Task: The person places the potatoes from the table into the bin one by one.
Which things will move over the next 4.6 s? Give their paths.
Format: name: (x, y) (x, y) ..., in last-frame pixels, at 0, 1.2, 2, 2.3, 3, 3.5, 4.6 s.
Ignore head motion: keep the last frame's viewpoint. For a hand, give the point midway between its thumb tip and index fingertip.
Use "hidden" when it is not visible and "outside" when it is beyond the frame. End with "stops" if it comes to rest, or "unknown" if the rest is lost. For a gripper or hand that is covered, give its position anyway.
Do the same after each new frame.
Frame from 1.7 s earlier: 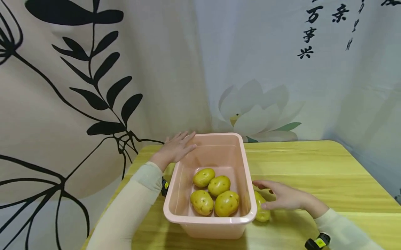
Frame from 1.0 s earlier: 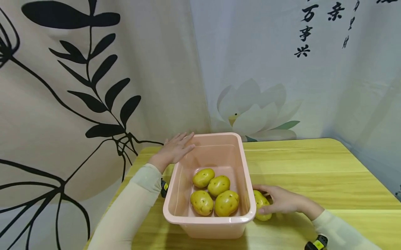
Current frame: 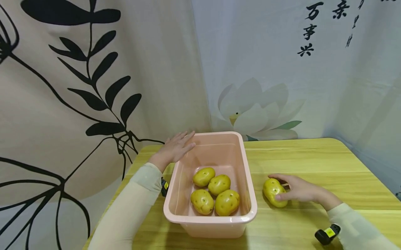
yellow potato: (275, 192) (271, 193) (273, 192) (273, 192) (273, 189) (274, 187) (280, 181)
right hand: (268, 185) (255, 190) (259, 192) (259, 193) (259, 189) (258, 183) (265, 172)

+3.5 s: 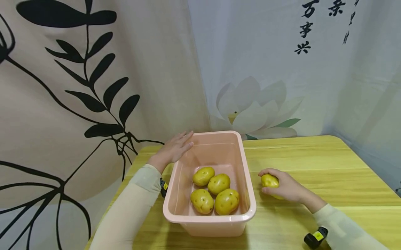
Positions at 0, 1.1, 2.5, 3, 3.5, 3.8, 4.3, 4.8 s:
yellow potato: (273, 185) (278, 179) (256, 153) (239, 146) (229, 142) (224, 139) (221, 136) (212, 141)
right hand: (257, 182) (263, 171) (241, 149) (223, 140) (214, 136) (208, 134) (205, 131) (197, 138)

